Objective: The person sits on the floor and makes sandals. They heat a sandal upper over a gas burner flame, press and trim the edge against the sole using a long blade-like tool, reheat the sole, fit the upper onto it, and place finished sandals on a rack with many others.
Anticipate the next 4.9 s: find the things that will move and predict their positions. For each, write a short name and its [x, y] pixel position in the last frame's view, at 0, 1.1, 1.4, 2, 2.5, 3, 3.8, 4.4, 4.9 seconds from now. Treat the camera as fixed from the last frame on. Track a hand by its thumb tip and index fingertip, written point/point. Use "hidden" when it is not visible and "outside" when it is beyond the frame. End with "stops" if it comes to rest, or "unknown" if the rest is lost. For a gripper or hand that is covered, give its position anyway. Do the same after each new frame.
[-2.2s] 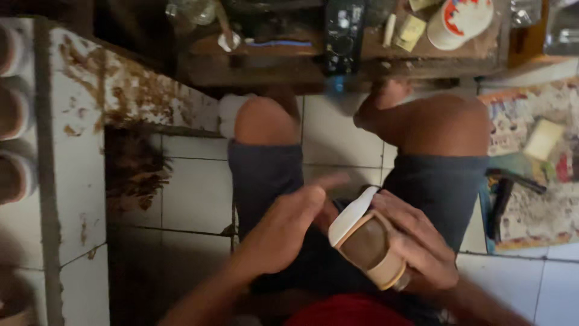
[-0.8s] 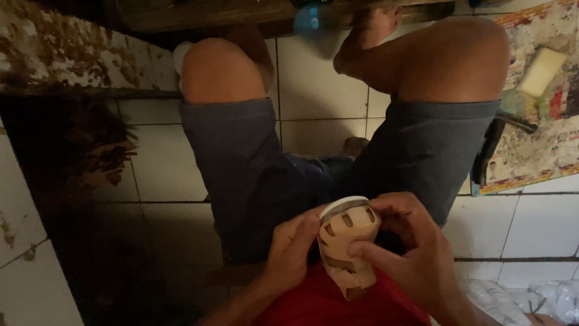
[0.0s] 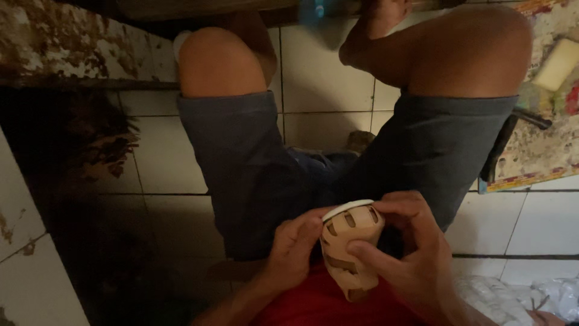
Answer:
tan sandal with white sole on a last: [351, 245] [337, 124] [355, 58] [356, 53] [358, 149] [347, 184] [385, 202] [355, 161] [341, 148]
black cobbler's hammer with blade-like head: [511, 123] [511, 123] [511, 123] [511, 123] [511, 123] [511, 123] [511, 123] [513, 126] [464, 123]
left hand: [314, 217]/[341, 211] [340, 136]/[314, 55] [355, 91]/outside [379, 67]/outside [334, 167]/[335, 62] [348, 205]/[358, 128] [414, 243]/[410, 196] [353, 177]/[351, 106] [335, 142]/[350, 102]
right hand: [353, 243]/[375, 205] [334, 195]/[355, 139] [362, 130]/[410, 74] [387, 88]/[423, 49] [350, 208]/[372, 134] [386, 186]/[389, 128] [415, 188]/[437, 138] [493, 106]/[493, 97] [406, 126]/[385, 115]

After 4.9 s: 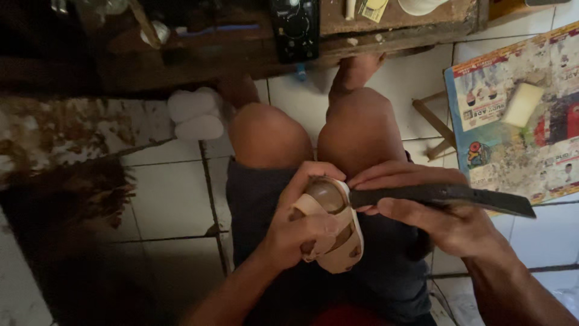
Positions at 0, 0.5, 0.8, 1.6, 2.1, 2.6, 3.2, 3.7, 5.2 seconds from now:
tan sandal with white sole on a last: [331, 223] [330, 221] [333, 221] [330, 215] [366, 301] [344, 246] [334, 246] [334, 240] [331, 222]
black cobbler's hammer with blade-like head: [439, 197] [447, 224] [447, 238] [450, 273] [460, 250] [439, 190] [446, 193] [448, 251] [438, 256]
left hand: [325, 221]/[336, 176] [314, 212]/[334, 169] [312, 206]/[329, 165] [288, 186]/[307, 158] [349, 305]/[363, 270] [362, 276]/[349, 226] [343, 234]/[344, 212] [327, 213]/[338, 203] [338, 213]/[336, 193]
right hand: [388, 200]/[368, 187] [400, 237]/[375, 217] [403, 248]/[380, 226] [414, 272]/[384, 240] [437, 259]/[391, 246] [415, 224]/[380, 214] [404, 221]/[378, 204] [394, 266]/[375, 241] [381, 259]/[366, 237]

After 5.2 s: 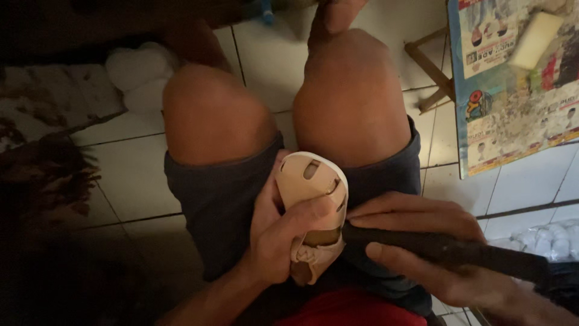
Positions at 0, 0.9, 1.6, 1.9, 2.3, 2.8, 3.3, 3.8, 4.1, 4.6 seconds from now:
tan sandal with white sole on a last: [313, 213] [315, 219] [318, 226] [319, 219] [326, 211] [338, 216] [341, 212] [287, 269] [280, 174] [281, 160]
black cobbler's hammer with blade-like head: [445, 249] [452, 219] [465, 226] [477, 214] [484, 198] [495, 184] [509, 171] [492, 193] [456, 241] [464, 242]
left hand: [321, 203]/[318, 174] [316, 202]/[320, 172] [321, 201]/[324, 175] [339, 218]/[330, 187] [354, 228]/[339, 198] [367, 243]/[342, 197] [371, 243]/[343, 202] outside/[203, 167] [285, 175]/[268, 126] [298, 155]/[218, 109]
right hand: [375, 251]/[356, 226] [390, 218]/[371, 191] [395, 226]/[373, 195] [396, 216]/[378, 186] [411, 218]/[383, 191] [430, 206]/[398, 180] [418, 212]/[387, 185] [473, 199]/[416, 164] [431, 251]/[383, 197] [419, 229]/[390, 192]

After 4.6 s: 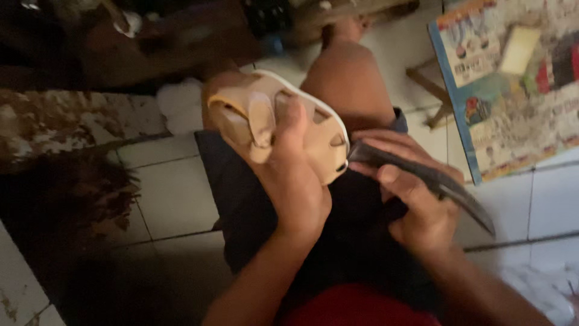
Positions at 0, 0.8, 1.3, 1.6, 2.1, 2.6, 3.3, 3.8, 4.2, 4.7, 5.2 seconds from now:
tan sandal with white sole on a last: [279, 125] [280, 118] [275, 126] [276, 128] [280, 124] [292, 133] [312, 150] [296, 149] [299, 151] stops
black cobbler's hammer with blade-like head: [427, 177] [412, 210] [441, 181] [435, 165] [435, 185] [446, 162] [460, 163] [442, 171] [426, 147] [431, 144] [435, 135]
left hand: [287, 110]/[234, 93] [286, 105]/[231, 89] [309, 128]/[215, 105] [317, 141]/[216, 110] [313, 129]/[224, 101] [328, 153]/[249, 100] [299, 168]/[270, 96] [290, 155]/[286, 102] [302, 159]/[305, 112] [299, 150]/[311, 110] [309, 165]/[315, 114]
right hand: [387, 168]/[366, 147] [377, 194]/[366, 163] [385, 182]/[369, 159] [381, 166]/[362, 147] [385, 180]/[369, 157] [390, 174]/[369, 159] [418, 181]/[383, 167] [383, 187]/[367, 170] [367, 175]/[345, 161] [366, 166]/[346, 151] [380, 150]/[357, 138]

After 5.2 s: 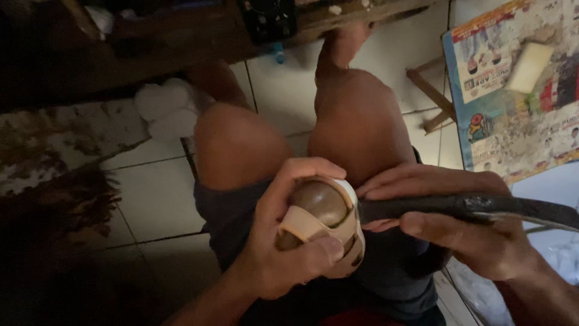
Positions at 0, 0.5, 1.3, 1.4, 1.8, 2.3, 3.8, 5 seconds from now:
tan sandal with white sole on a last: [322, 225] [345, 252] [409, 254] [418, 267] [414, 304] [393, 318] [320, 204] [301, 266]
black cobbler's hammer with blade-like head: [472, 206] [501, 178] [489, 154] stops
left hand: [336, 245]/[337, 172] [372, 322]/[355, 185] outside/[409, 190] outside/[410, 192] outside/[447, 268] outside/[427, 287] [317, 216]/[322, 159] outside/[257, 194]
right hand: [410, 219]/[381, 196] [447, 175]/[417, 159] [409, 283]/[453, 224] [403, 302]/[454, 255] outside/[416, 217] outside/[389, 251] [325, 214]/[318, 141] [392, 300]/[322, 208]

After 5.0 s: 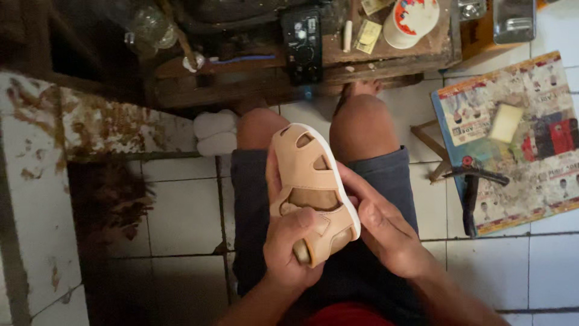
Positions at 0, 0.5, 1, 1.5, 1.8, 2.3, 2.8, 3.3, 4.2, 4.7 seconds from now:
tan sandal with white sole on a last: [312, 192] [310, 193] [313, 187] [319, 191] [336, 206] [344, 218] [336, 226] [335, 231] [354, 203] [552, 176]
left hand: [303, 217]/[288, 146] [318, 219]/[280, 151] [312, 205]/[281, 140] [342, 220]/[278, 150] [345, 216]/[305, 178] [365, 235]/[335, 186] [337, 223]/[321, 192] [332, 230]/[324, 194] [368, 213]/[331, 165] [434, 187]/[440, 160]
right hand: [371, 205]/[330, 168] [371, 212]/[332, 176] [374, 208]/[329, 170] [365, 215]/[346, 182] [353, 268]/[350, 184] [354, 274]/[358, 194] [347, 283]/[344, 200] [345, 289]/[345, 206] [384, 271]/[362, 191] outside/[563, 162]

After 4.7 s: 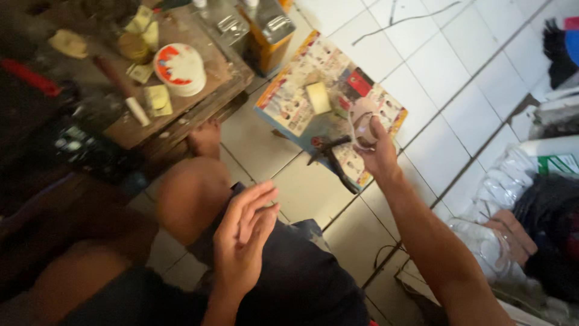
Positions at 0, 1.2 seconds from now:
tan sandal with white sole on a last: [364, 124] [359, 102]
left hand: [272, 213]/[266, 184] [292, 208]/[288, 191]
right hand: [374, 108]/[363, 109] [374, 121]/[342, 109]

